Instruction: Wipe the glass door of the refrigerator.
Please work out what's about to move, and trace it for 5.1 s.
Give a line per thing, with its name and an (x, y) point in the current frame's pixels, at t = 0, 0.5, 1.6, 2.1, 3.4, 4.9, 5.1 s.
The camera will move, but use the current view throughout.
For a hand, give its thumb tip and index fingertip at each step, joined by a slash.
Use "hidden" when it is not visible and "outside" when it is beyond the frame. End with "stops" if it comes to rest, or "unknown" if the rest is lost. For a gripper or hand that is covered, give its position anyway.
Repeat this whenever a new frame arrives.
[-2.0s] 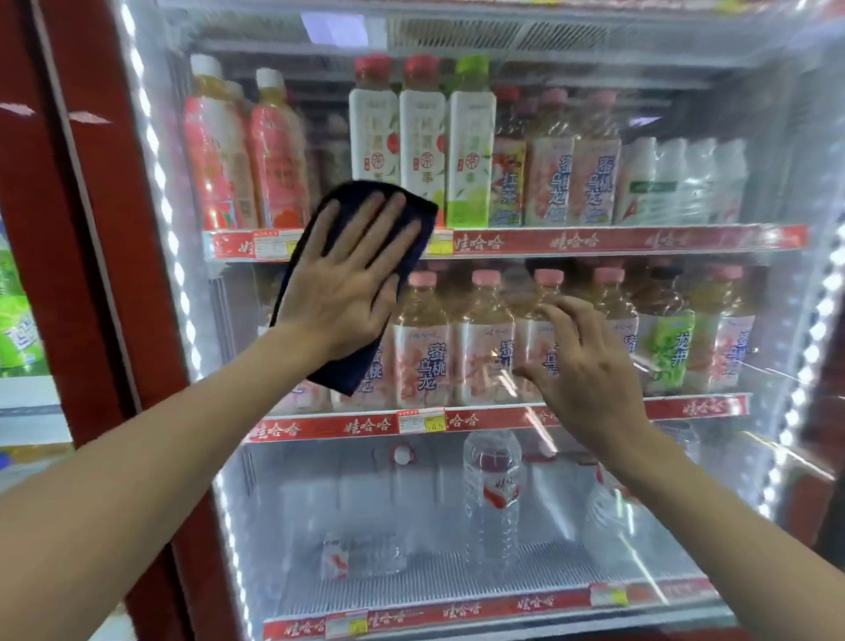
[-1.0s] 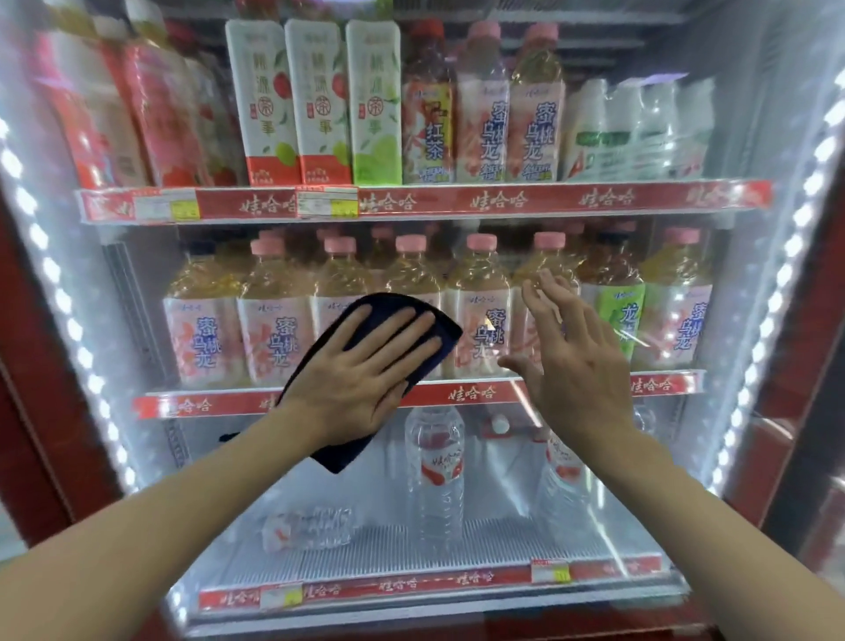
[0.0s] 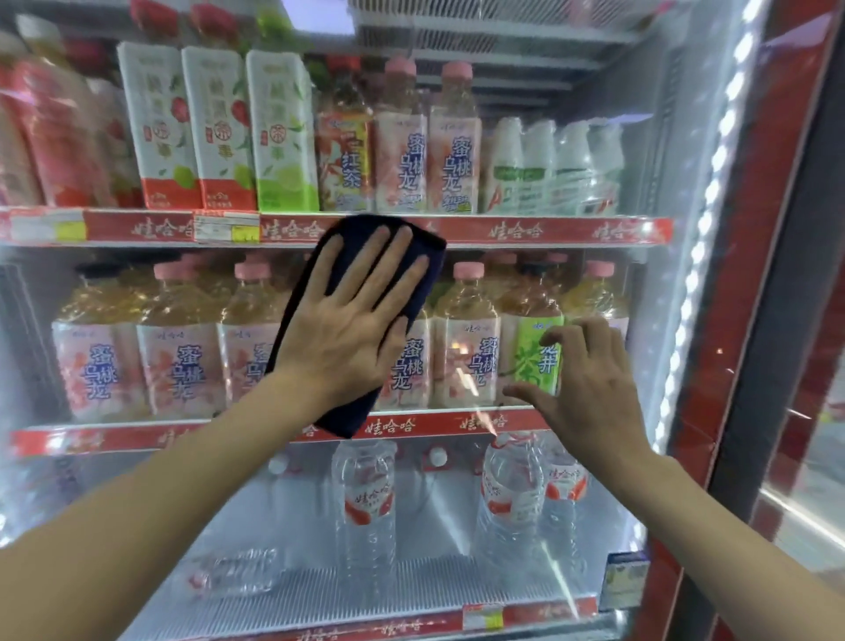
dark blue cleaning rag: (359, 317) (403, 298) (525, 412) (589, 384) (663, 332) (664, 440) (648, 461)
left hand: (400, 314)/(413, 251) (442, 295)/(467, 238) (559, 419)/(602, 381) (618, 382)/(650, 334) (703, 333)/(727, 279) (546, 469)/(533, 421) (519, 479)/(510, 432)
right hand: (508, 386)/(551, 345) (573, 391)/(619, 346) (665, 390)/(702, 324) (685, 391)/(721, 325) (769, 401)/(789, 339) (623, 438)/(644, 393) (608, 467)/(600, 424)

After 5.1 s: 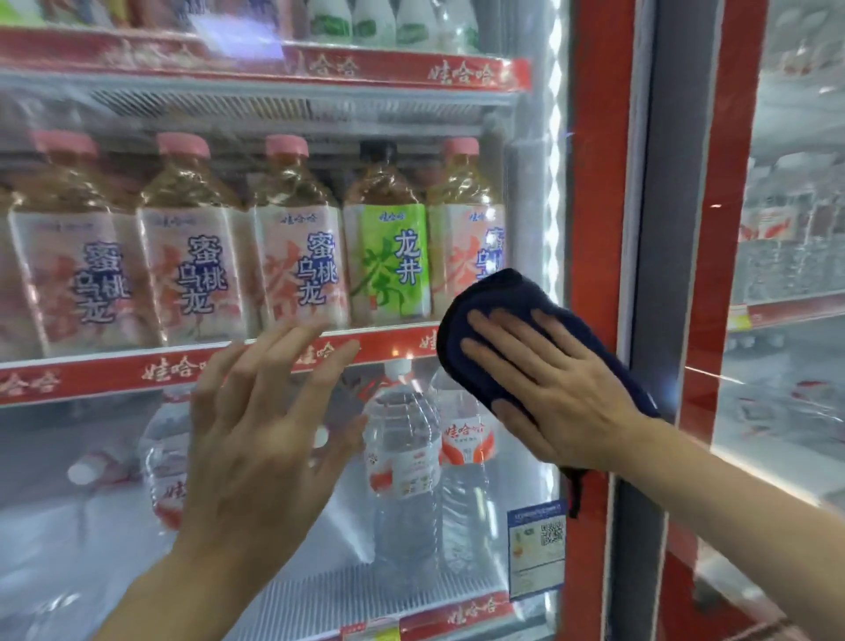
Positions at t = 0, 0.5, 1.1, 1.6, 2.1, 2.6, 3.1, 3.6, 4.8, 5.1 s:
dark blue cleaning rag: (535, 363) (448, 414) (364, 469) (311, 392) (233, 345) (142, 427) (84, 377) (78, 353) outside outside
left hand: (354, 406)/(332, 335) (287, 414)/(272, 337) (211, 412)/(185, 349) (164, 468)/(105, 341) (25, 451)/outside outside outside outside outside outside
right hand: (489, 384)/(469, 323) (406, 442)/(376, 386) (327, 487)/(289, 426) (272, 395)/(265, 316) (194, 344)/(178, 264) (107, 439)/(45, 375) (68, 382)/(23, 299) (41, 364)/outside outside outside

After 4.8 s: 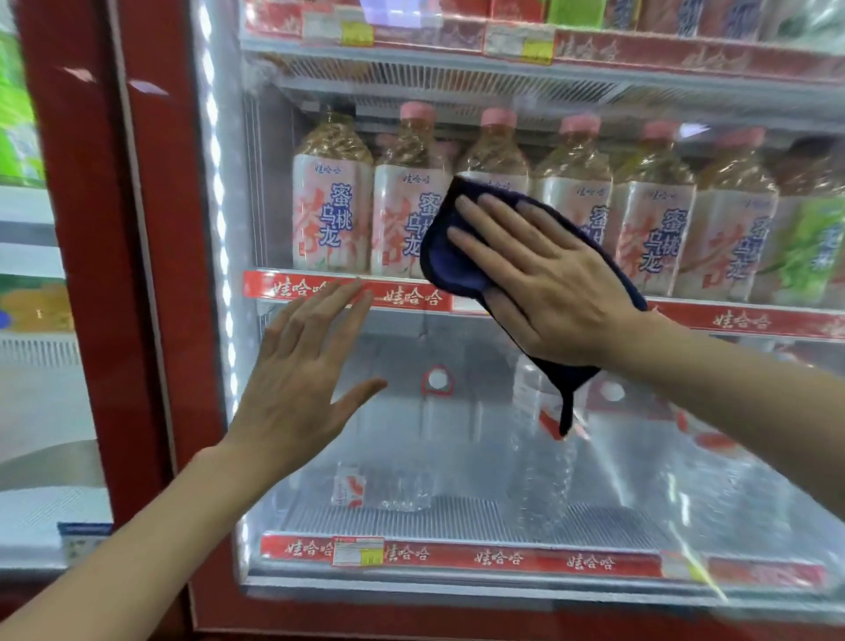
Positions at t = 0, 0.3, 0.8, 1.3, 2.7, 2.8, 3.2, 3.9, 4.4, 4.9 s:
dark blue cleaning rag: (522, 275) (465, 369) (427, 279) (353, 288) (213, 392) (198, 418) (170, 422) (188, 418) (281, 478) (329, 509)
left hand: (383, 368)/(357, 286) (371, 363)/(351, 289) (307, 379)/(275, 307) (257, 392)/(218, 309) (108, 422)/(100, 341) (83, 438)/(68, 375) (105, 509)/(106, 465) (232, 396)/(185, 349) (298, 493)/(343, 467) (351, 527)/(398, 499)
right hand: (487, 278)/(465, 215) (429, 372)/(419, 308) (395, 279)/(396, 206) (321, 295)/(294, 227) (187, 392)/(185, 326) (172, 416)/(181, 350) (185, 443)/(172, 356) (388, 487)/(422, 462) (425, 508)/(442, 476) (476, 518)/(530, 461)

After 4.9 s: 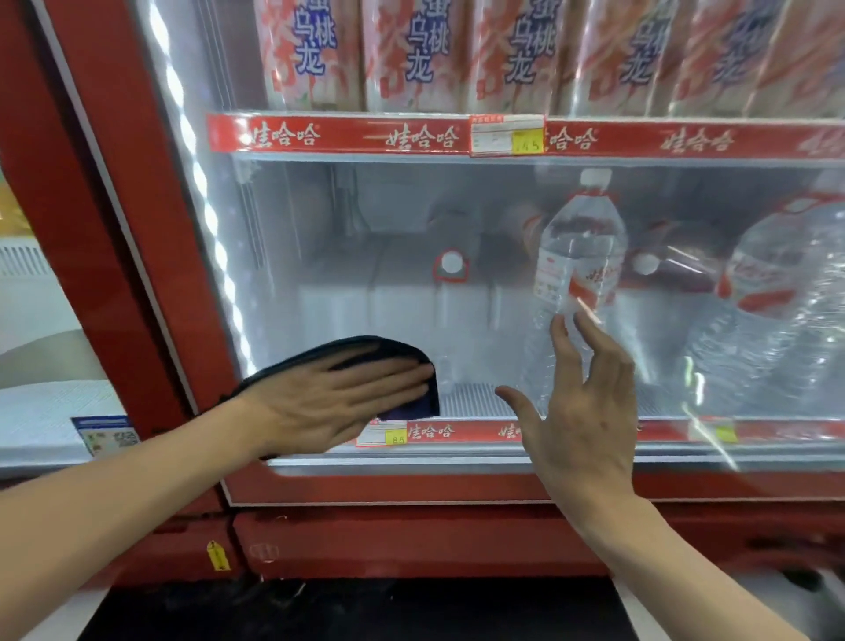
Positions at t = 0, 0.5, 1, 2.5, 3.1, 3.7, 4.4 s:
dark blue cleaning rag: (346, 386) (425, 405) (482, 311) (640, 396) (708, 405) (769, 413) outside
left hand: (371, 403)/(419, 373) (445, 411)/(494, 380) (514, 323)/(552, 270) (659, 412)/(714, 384) (717, 423)/(790, 403) (778, 427)/outside outside
right hand: (503, 386)/(563, 323) (549, 401)/(603, 344) (674, 370)/(662, 324) (813, 389)/(833, 333) outside outside outside

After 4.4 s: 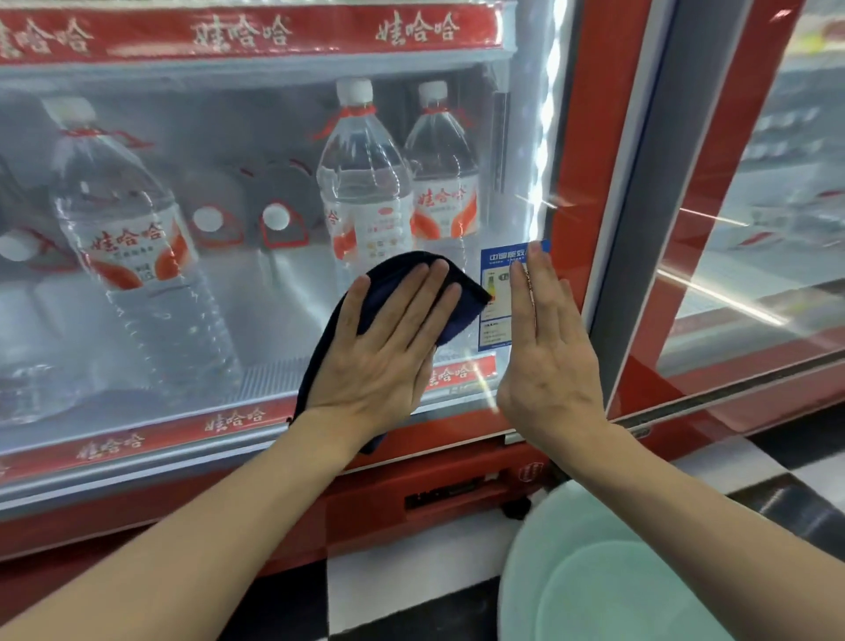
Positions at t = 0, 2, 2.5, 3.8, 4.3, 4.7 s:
dark blue cleaning rag: (389, 333) (397, 355) (355, 412) (140, 402) (156, 481) (85, 491)
left hand: (424, 334)/(444, 278) (196, 423)/(207, 372) (157, 436)/(148, 392) outside outside outside
right hand: (526, 347)/(529, 258) (375, 373)/(322, 353) (344, 424)/(288, 420) (130, 416)/(47, 399) (127, 499)/(89, 491) (84, 494)/(0, 490)

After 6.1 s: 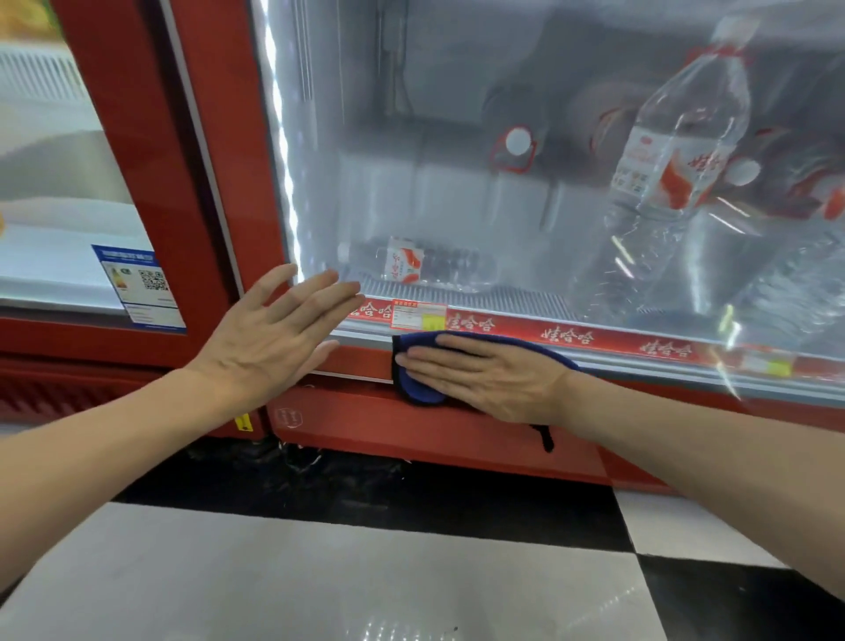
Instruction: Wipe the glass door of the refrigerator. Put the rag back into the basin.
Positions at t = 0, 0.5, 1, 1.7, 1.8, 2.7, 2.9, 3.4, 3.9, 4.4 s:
dark blue cleaning rag: (475, 371) (425, 347) (382, 298) (314, 367) (313, 385) (380, 494) (392, 490) (651, 549) outside outside
left hand: (336, 329)/(349, 277) (310, 318)/(325, 279) (263, 316)/(265, 254) (184, 330)/(192, 244) (192, 343)/(209, 267) (385, 414)/(374, 426) (411, 417)/(399, 430) (522, 488)/(521, 509) outside outside
right hand: (458, 380)/(413, 371) (418, 353)/(370, 325) (363, 309)/(329, 260) (293, 378)/(274, 366) (297, 389)/(283, 386) (410, 438)/(389, 395) (378, 528)/(401, 424) (748, 522)/(750, 543) outside outside

